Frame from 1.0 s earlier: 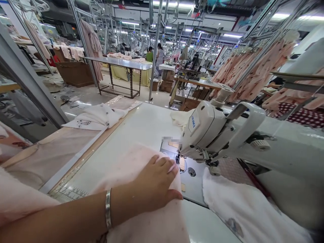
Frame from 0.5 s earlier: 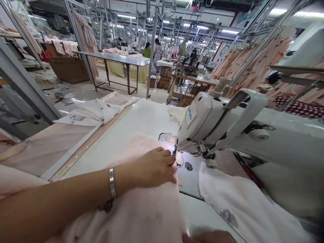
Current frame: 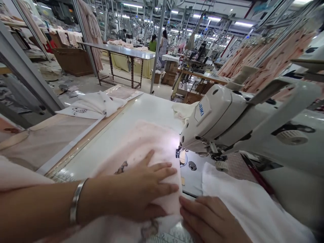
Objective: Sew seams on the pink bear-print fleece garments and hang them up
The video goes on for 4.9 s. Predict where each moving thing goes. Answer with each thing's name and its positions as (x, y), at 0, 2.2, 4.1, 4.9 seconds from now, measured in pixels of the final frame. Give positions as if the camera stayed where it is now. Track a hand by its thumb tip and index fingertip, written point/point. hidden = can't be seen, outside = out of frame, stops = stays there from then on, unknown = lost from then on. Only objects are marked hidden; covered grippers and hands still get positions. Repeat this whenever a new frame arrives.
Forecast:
pink bear-print fleece garment: (139, 169) outside (125, 198) (125, 205)

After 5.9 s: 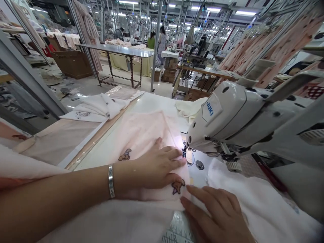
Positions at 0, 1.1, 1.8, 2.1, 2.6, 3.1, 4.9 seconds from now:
pink bear-print fleece garment: (142, 159) (143, 167) (143, 159) (144, 159) (133, 165) (108, 218) (109, 156)
left hand: (182, 177)/(187, 163) (181, 159)/(182, 159) (180, 151)/(178, 154) (180, 147)/(177, 151) (174, 166)/(176, 152) (186, 222)/(188, 204) (177, 190)/(184, 178)
right hand: (192, 207)/(182, 198) (188, 178)/(182, 177) (188, 170)/(182, 165) (187, 170)/(183, 161) (173, 205)/(168, 201) (100, 213)/(102, 167) (198, 162)/(199, 166)

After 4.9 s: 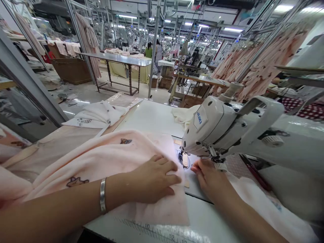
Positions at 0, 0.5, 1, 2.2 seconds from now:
pink bear-print fleece garment: (111, 162) (115, 155) hidden (147, 202)
left hand: (175, 193)/(181, 182) (176, 176)/(179, 171) unknown
right hand: (194, 167)/(195, 170) (191, 161)/(192, 163) (189, 166)/(193, 169) (190, 195)/(185, 172)

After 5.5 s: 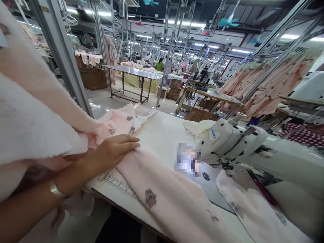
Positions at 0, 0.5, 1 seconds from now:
pink bear-print fleece garment: (144, 179) (167, 175) (144, 174)
left hand: (133, 146)/(139, 147) (165, 122)/(154, 119) (171, 193)/(173, 169)

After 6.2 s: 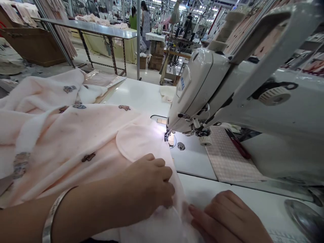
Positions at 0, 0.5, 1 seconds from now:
pink bear-print fleece garment: (91, 148) (83, 152) (95, 129)
pale bear-print fleece piece: (152, 169) (150, 181) (144, 149)
left hand: (170, 194)/(167, 199) (166, 183)/(168, 160) (160, 144)/(162, 131)
right hand: (198, 215)/(188, 209) (196, 218)/(189, 218) (174, 173)/(166, 169)

